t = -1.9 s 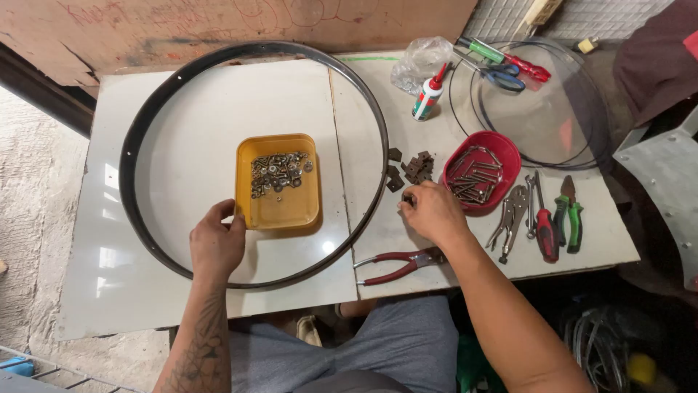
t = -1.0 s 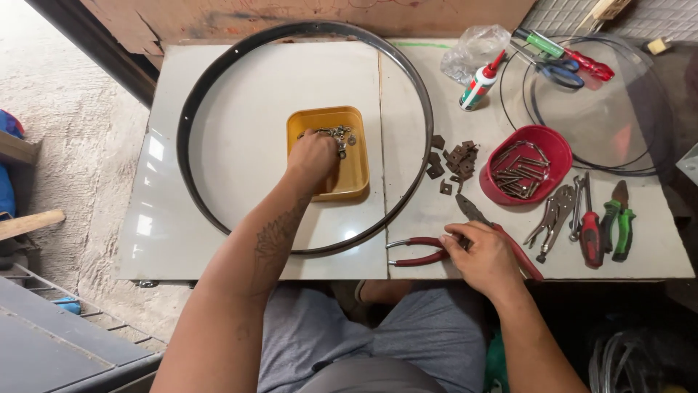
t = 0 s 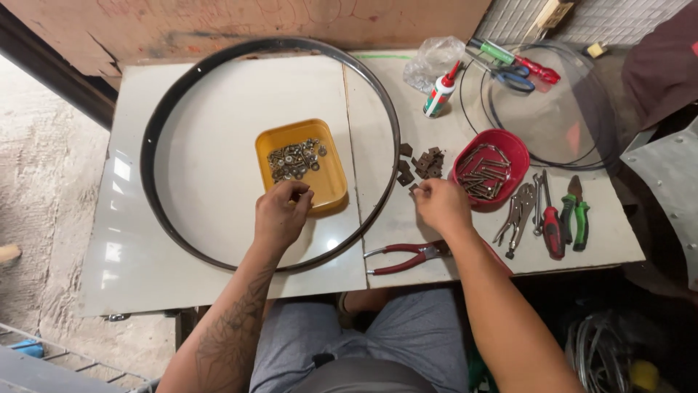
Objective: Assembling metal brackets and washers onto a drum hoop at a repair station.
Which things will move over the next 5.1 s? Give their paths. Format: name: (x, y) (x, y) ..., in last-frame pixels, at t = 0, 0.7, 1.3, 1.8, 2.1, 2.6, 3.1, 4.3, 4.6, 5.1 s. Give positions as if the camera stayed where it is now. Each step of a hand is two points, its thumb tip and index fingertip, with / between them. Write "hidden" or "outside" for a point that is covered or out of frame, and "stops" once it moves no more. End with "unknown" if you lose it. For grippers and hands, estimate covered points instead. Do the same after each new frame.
black metal drum hoop: (269, 155) (269, 155) (269, 155) (269, 155) (269, 155) (269, 155) (281, 154) (290, 152) (291, 157) (286, 164)
yellow plastic tray of fasteners: (301, 166) (301, 166) (301, 166) (301, 166) (301, 166) (301, 166) (301, 166) (311, 229) stops
small rusty angle bracket: (413, 190) (369, 257) (353, 269) (343, 280) (326, 289) (277, 288) (258, 275) hidden hidden (299, 283)
small rusty angle bracket: (420, 232) (377, 261) (359, 273) (360, 283) (342, 292) (336, 273) hidden hidden hidden hidden
short silver bolt: hidden hidden hidden (332, 282) (321, 285) (275, 285) (251, 273) hidden hidden hidden
left hand: (308, 192)/(306, 189) (293, 241)/(288, 237) (304, 267)/(301, 262) (334, 291)/(336, 268) (323, 293)/(325, 277) (268, 284)/(276, 273) (242, 276)/(251, 260) (298, 309)/(307, 279) (304, 315)/(315, 278) (292, 281)/(295, 277)
right hand: (417, 193)/(420, 191) (376, 248)/(373, 252) (358, 277)/(360, 256) (346, 289)/(347, 262) (335, 301)/(332, 274) (325, 273)/(322, 264) (309, 265)/(306, 259) (341, 260)/(345, 225) (340, 263)/(347, 228) (314, 280)/(309, 273)

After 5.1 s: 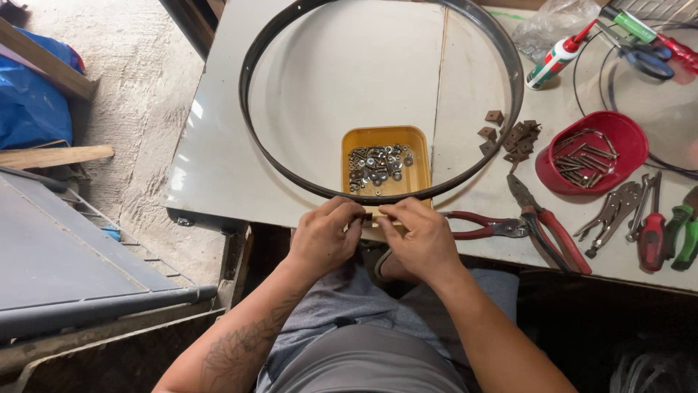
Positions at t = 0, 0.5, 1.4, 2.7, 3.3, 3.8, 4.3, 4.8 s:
right hand: (381, 220)/(377, 212) (372, 207)/(372, 193) (369, 205)/(369, 193) (369, 204)/(368, 194) (377, 200)/(384, 199) (367, 231)/(367, 215) (366, 227)/(368, 221) (369, 228)/(368, 223)

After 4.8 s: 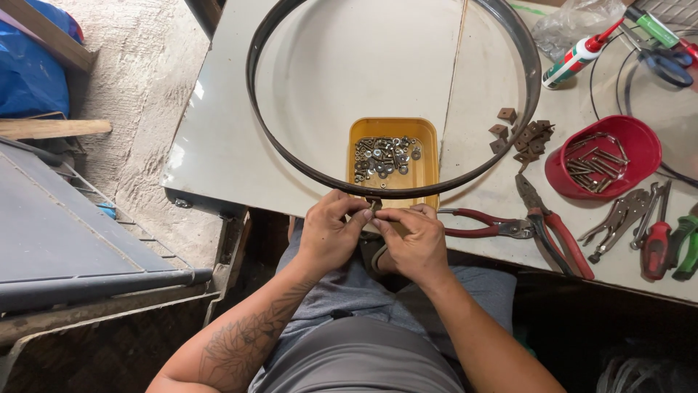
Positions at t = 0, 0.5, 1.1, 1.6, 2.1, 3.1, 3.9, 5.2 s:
left hand: (368, 209)/(367, 205) (365, 210)/(364, 207) (365, 208)/(360, 198) (367, 203)/(359, 196) (370, 193)/(367, 184) (371, 196)/(370, 197) stops

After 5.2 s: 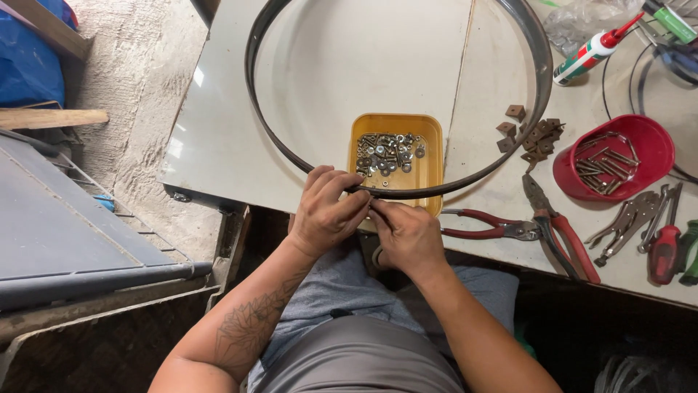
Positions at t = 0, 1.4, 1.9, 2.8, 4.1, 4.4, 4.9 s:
black metal drum hoop: (398, 83) (399, 82) (399, 81) (387, 66) stops
left hand: (372, 195)/(366, 198) (374, 192)/(367, 184) (373, 192)/(365, 184) (366, 181)/(361, 179) stops
right hand: (371, 212)/(370, 205) (396, 213)/(400, 203) (434, 151)/(433, 145) (384, 154)/(385, 154) (371, 179)/(368, 179) (375, 182)/(370, 179) (377, 181)/(372, 178)

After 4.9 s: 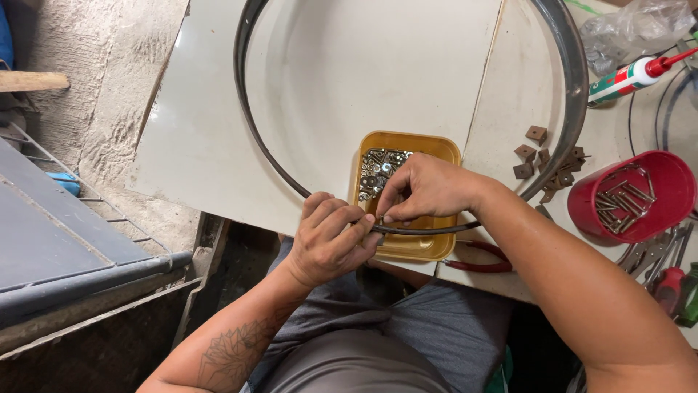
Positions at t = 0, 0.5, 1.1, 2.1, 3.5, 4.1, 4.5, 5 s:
right hand: (385, 219)/(380, 214) (384, 221)/(378, 215) (385, 225)/(376, 213) (379, 222)/(377, 221) (382, 220)/(371, 219) (370, 214)/(381, 224) (384, 220)/(375, 222) (399, 172)/(399, 172)

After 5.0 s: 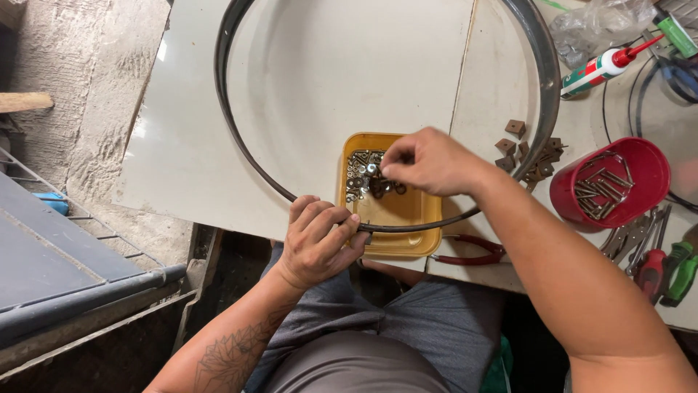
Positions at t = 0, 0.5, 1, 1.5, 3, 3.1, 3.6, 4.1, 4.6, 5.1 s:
right hand: (383, 172)/(383, 172) (387, 183)/(393, 180) (377, 186)/(381, 190) (367, 214)/(360, 217) (372, 216)/(355, 222) (373, 218)/(358, 222) (370, 221)/(364, 220) (359, 183)/(364, 210) (373, 208)/(358, 199) (366, 218)/(370, 225)

